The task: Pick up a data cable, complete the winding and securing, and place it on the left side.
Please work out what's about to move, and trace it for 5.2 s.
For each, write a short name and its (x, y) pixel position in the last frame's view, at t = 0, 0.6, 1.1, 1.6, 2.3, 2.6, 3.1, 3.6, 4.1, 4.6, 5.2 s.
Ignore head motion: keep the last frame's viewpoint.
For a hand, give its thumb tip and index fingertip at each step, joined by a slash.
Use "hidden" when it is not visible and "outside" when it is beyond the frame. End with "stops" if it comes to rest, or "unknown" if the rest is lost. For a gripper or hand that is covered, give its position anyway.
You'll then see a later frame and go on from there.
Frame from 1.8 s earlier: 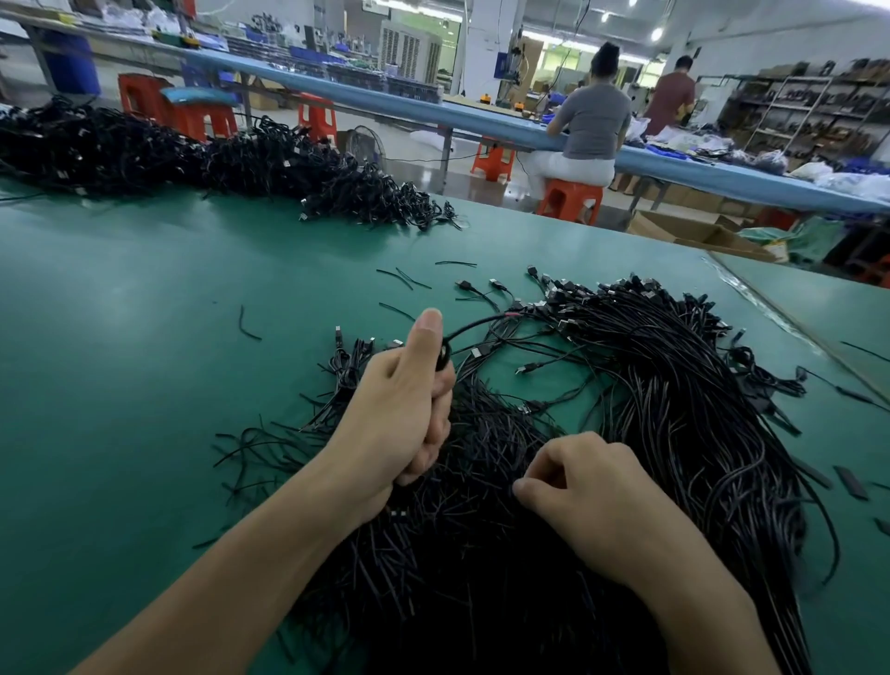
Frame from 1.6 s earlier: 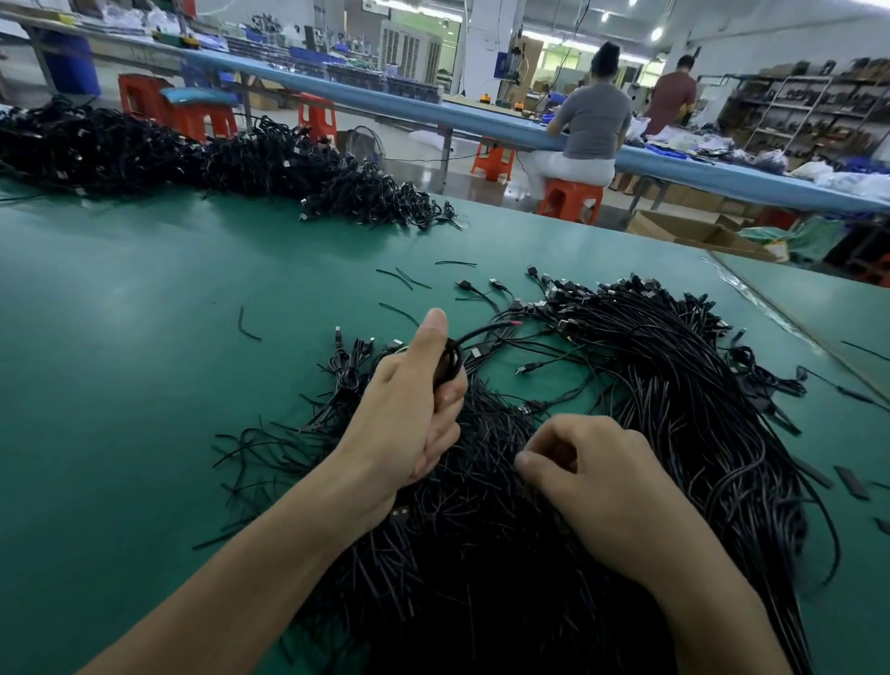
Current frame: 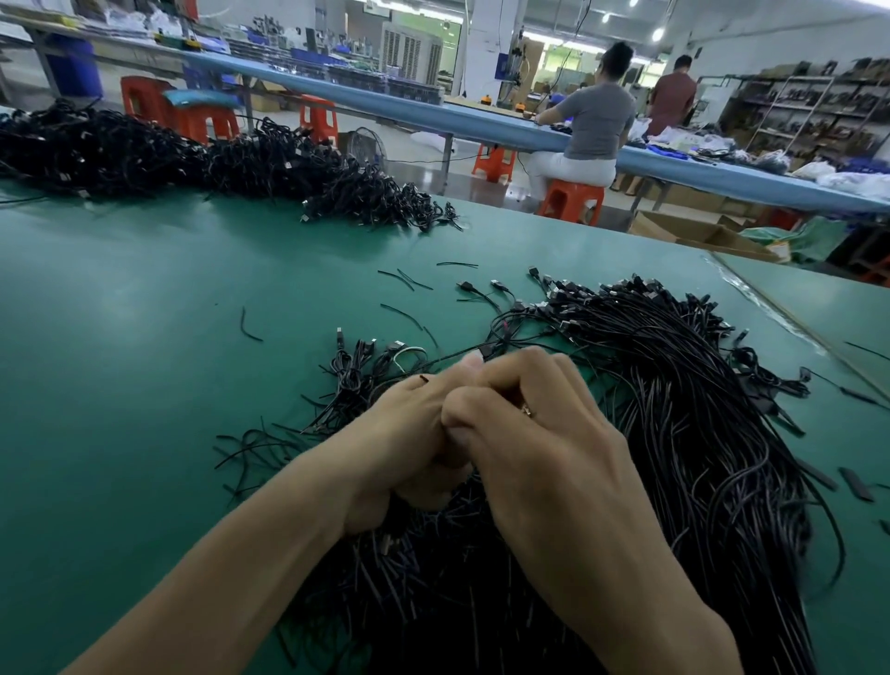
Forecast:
black USB cable: (452, 452) (474, 426) (452, 447) (487, 458) (486, 468) (483, 430) (487, 425) (514, 392) (524, 371) (520, 362) (537, 380)
black twist tie: (426, 379) (465, 406) (471, 417) (477, 427) (504, 408) (515, 401) (517, 391) (528, 388) (533, 373) hidden hidden
left hand: (489, 358)/(459, 437) (563, 468)/(502, 472) (514, 508)/(517, 477) (516, 529)/(511, 499) (527, 496)/(512, 481) (521, 412)/(518, 414) (521, 388)/(528, 410) (523, 388)/(543, 391) (532, 372)/(529, 371) (528, 379)/(518, 333) (498, 398)/(559, 384)
right hand: (460, 431)/(462, 433) (492, 413)/(486, 423) unknown

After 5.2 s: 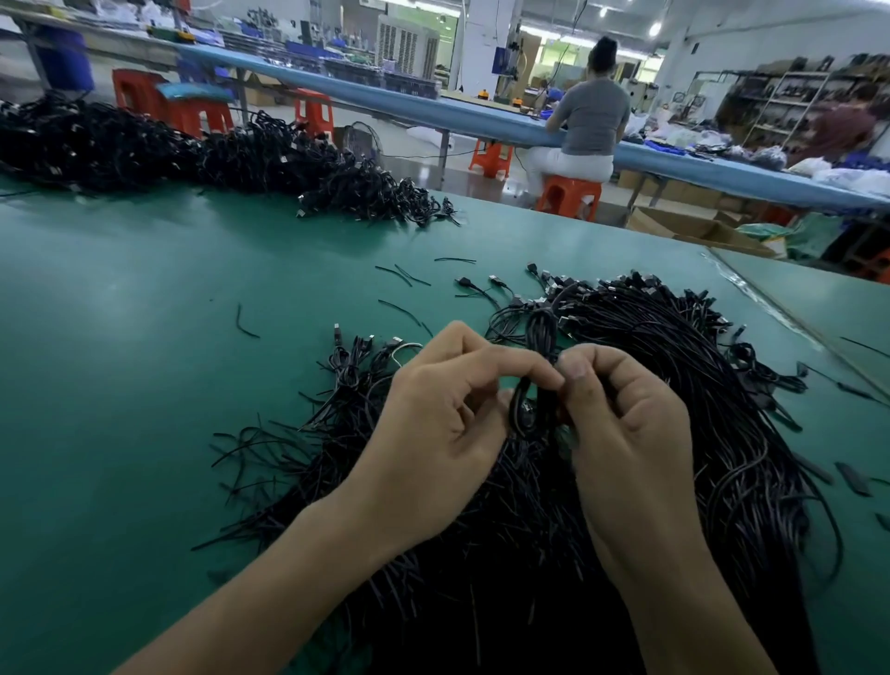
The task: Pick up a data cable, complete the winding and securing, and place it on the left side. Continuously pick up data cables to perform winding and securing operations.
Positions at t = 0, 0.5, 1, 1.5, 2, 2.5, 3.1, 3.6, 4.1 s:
black USB cable: (538, 376) (500, 366) (513, 372) (534, 351) (502, 367) (513, 380) (367, 371) hidden hidden
black twist tie: hidden (515, 368) (528, 362) (540, 356) hidden hidden hidden hidden hidden
left hand: (499, 394)/(561, 380) (479, 300)/(550, 386) (515, 398)/(550, 359) (502, 341)/(549, 398) (537, 390)/(564, 375) (525, 388)/(527, 371) (368, 370)/(367, 362) (461, 400)/(480, 380) (495, 448)/(505, 423)
right hand: (565, 350)/(547, 375) (522, 370)/(522, 375) (544, 370)/(530, 390) (544, 362)/(532, 364) (527, 385)/(513, 391) (526, 391)/(515, 409) (481, 470)/(504, 469) (514, 448)/(513, 443) (611, 483)/(615, 480)

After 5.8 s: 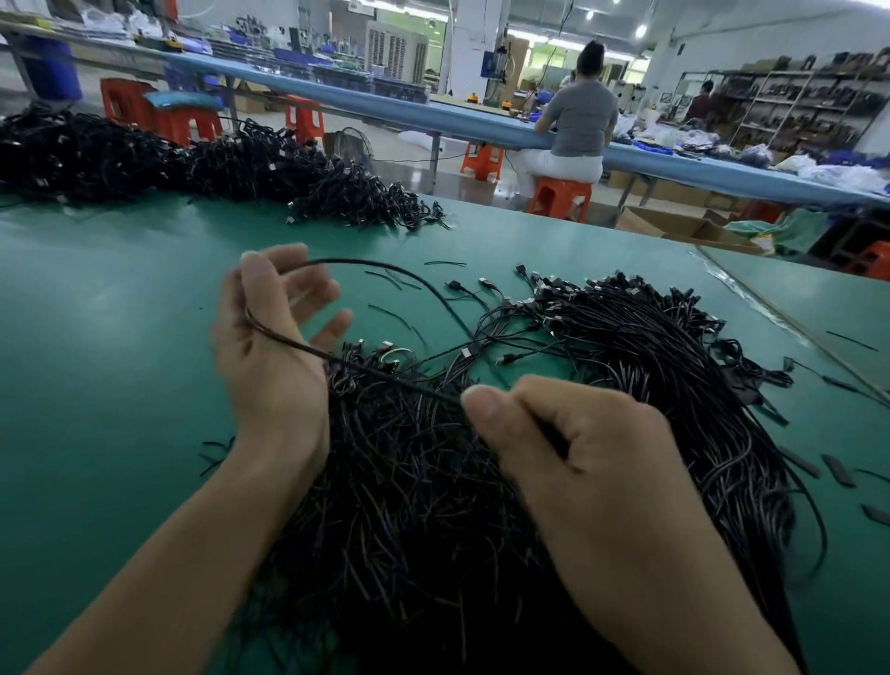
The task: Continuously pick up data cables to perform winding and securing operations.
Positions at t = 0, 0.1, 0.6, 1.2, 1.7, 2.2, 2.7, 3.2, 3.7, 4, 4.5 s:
black USB cable: (313, 351) (324, 342) (456, 401) (467, 381) (482, 393) (494, 397) (432, 418) (469, 429) (416, 367) (481, 430) (416, 376)
left hand: (250, 255)/(306, 257) (248, 263)/(294, 262) (455, 379)/(458, 388) (444, 351)/(455, 351) (469, 373)/(433, 440) (509, 397)/(474, 493) (398, 290)/(458, 282) (506, 367)/(493, 471) (405, 289)/(461, 286) (505, 370)/(513, 471) (397, 283)/(460, 323)
right hand: (453, 383)/(519, 477) (528, 367)/(563, 455) (489, 384)/(470, 365) (511, 419)/(514, 437) (519, 425)/(586, 329) (522, 381)/(530, 424) (445, 437)/(452, 475) (522, 390)/(522, 411) (458, 428)/(450, 457) (499, 411)/(511, 416) (441, 437)/(450, 470)

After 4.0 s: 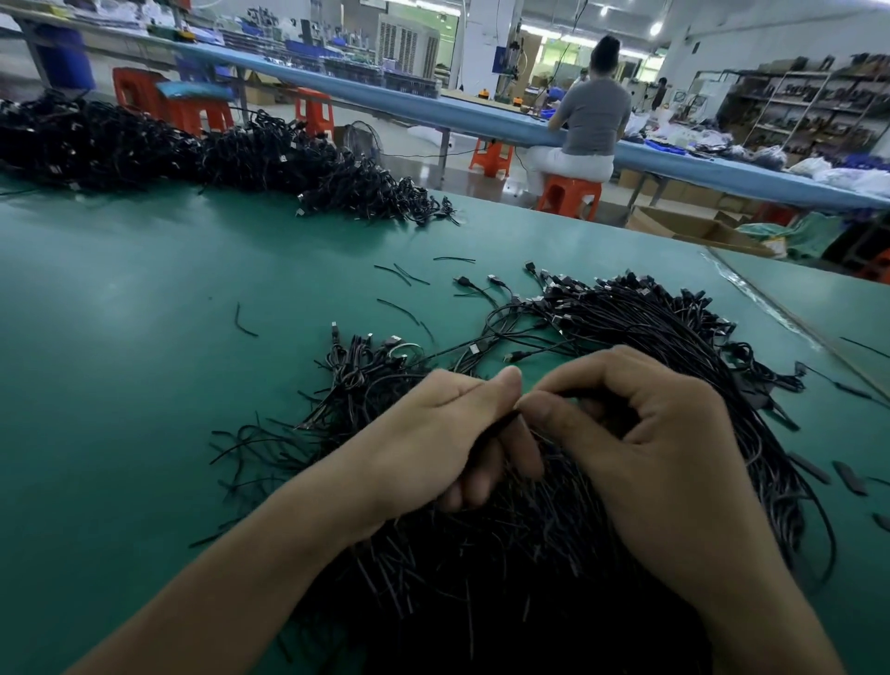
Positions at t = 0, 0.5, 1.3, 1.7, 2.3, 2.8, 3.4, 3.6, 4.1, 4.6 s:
black USB cable: (494, 426) (430, 370) (483, 423) (478, 438) (441, 358) (417, 363) (485, 400) (493, 407) (460, 368) (445, 461)
black twist tie: hidden hidden hidden hidden hidden hidden (520, 353) (491, 350) (467, 393) (479, 416)
left hand: (518, 366)/(525, 469) (413, 276)/(476, 317) (520, 370)/(444, 453) (517, 374)/(531, 432) (438, 311)/(436, 402) (404, 308)/(436, 397) (476, 325)/(499, 453) (497, 357)/(509, 412) (437, 302)/(516, 357) (488, 376)/(462, 433)
right hand: (513, 407)/(525, 413) (453, 432)/(461, 465) (512, 412)/(523, 420) (487, 404)/(507, 403) (505, 455)/(529, 472) (509, 453)/(522, 475) (563, 353)/(570, 356) (534, 359)/(520, 354) (469, 406)/(458, 394) (452, 436)/(460, 450)

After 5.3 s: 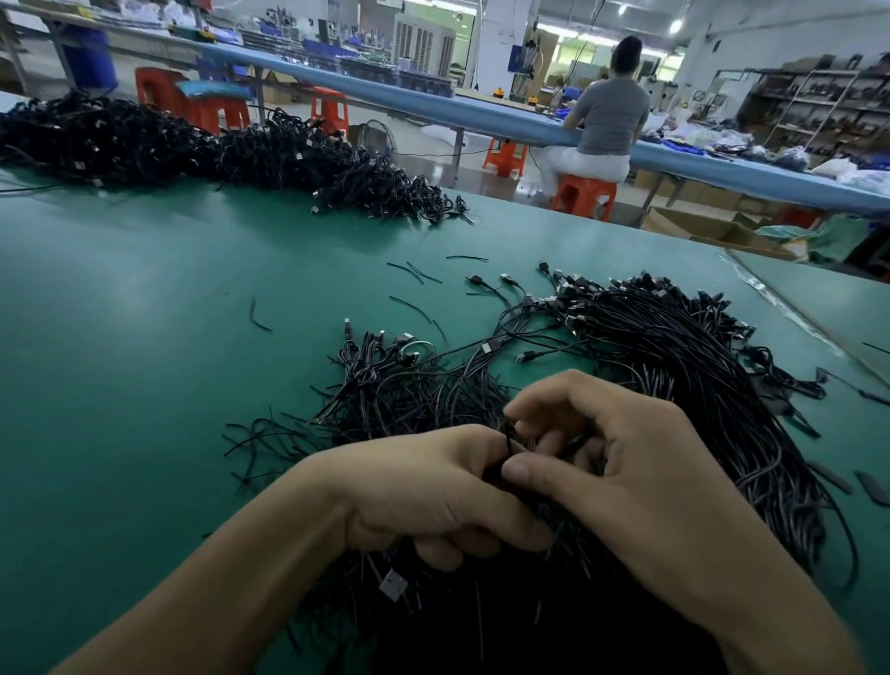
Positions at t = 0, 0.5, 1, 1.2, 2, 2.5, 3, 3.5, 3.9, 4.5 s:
black USB cable: (501, 476) (506, 480) (505, 423) (527, 378) (543, 357) (528, 367) (525, 372) (528, 365) (532, 354) (545, 360)
black twist tie: (509, 447) (521, 412) (532, 378) (545, 360) (540, 371) (537, 378) (527, 374) (531, 369) hidden hidden
left hand: (542, 544)/(532, 510) (541, 503)/(522, 494) (534, 380)/(547, 390) (546, 356)/(568, 371) (555, 384)/(535, 325) (532, 388)/(538, 380) (549, 408)/(519, 329) (528, 384)/(534, 355) (535, 359)/(526, 302) (558, 386)/(508, 367)
right hand: (500, 473)/(501, 434) (503, 459)/(514, 467) (543, 375)/(542, 378) (554, 357)/(545, 372) (564, 366)/(530, 385) (539, 370)/(537, 386) (533, 377)/(528, 393) (539, 367)/(533, 383) (539, 382)/(514, 384) (553, 361)/(549, 377)

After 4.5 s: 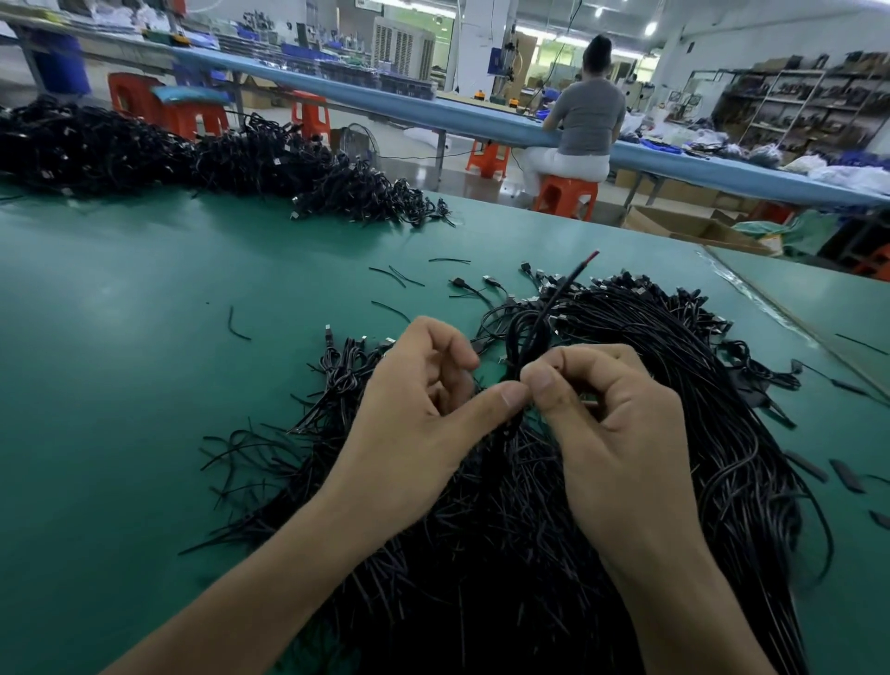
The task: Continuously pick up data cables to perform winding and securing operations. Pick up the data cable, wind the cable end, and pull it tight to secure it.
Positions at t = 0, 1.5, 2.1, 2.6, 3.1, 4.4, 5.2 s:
black USB cable: (520, 362) (361, 363) hidden hidden hidden hidden hidden
black USB cable: hidden hidden (616, 434) (492, 421) (446, 391) (492, 389) (514, 368)
left hand: (533, 388)/(484, 370) (367, 372)/(352, 339) (395, 367)/(389, 339) (489, 446)/(517, 369) (475, 389)/(525, 368) (489, 377)/(485, 400) (498, 374)/(458, 418)
right hand: (528, 363)/(524, 380) (590, 471)/(590, 471) (627, 449)/(601, 458) (491, 423)/(471, 459) (426, 433)/(499, 482) (505, 388)/(495, 424) (551, 377)/(535, 385)

